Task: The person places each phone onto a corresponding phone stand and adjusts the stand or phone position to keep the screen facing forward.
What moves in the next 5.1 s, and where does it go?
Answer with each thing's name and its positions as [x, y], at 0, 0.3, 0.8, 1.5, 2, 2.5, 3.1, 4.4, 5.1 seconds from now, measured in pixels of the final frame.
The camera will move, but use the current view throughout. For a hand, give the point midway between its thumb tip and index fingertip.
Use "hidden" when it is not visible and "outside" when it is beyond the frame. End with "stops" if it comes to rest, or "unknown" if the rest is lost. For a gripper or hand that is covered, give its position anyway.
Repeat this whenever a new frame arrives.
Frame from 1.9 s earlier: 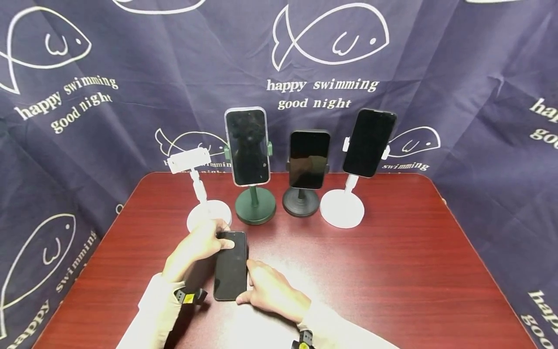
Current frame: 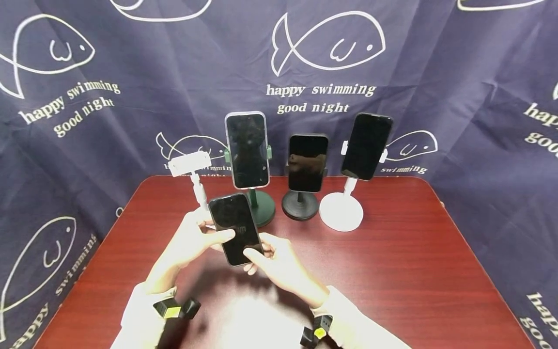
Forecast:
black smartphone: [235, 229] [234, 224] [225, 200] [216, 185] [207, 173] [194, 163] [189, 161] [172, 166] [171, 169]
white phone stand with round base: [201, 195] [201, 195] [201, 195] [201, 195] [201, 195] [198, 201] [197, 201] [190, 206] [191, 207]
left hand: [238, 230] [238, 224] [217, 218] [181, 187] [174, 165] [177, 157] [184, 162] [170, 172] [169, 174]
right hand: [248, 250] [247, 246] [240, 228] [229, 210] [222, 199] [210, 188] [206, 181] [196, 178] [198, 175]

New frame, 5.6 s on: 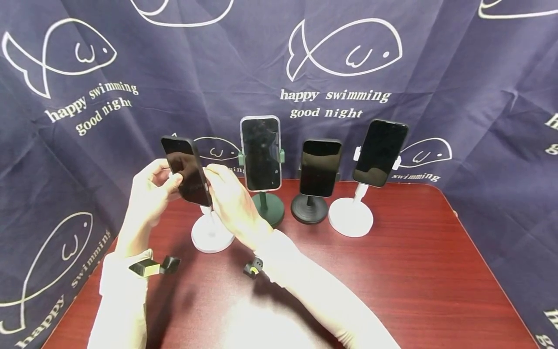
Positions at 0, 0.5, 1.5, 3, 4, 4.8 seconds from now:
right hand: [210, 177] [212, 179] [213, 180] [209, 172] [216, 166] [216, 165]

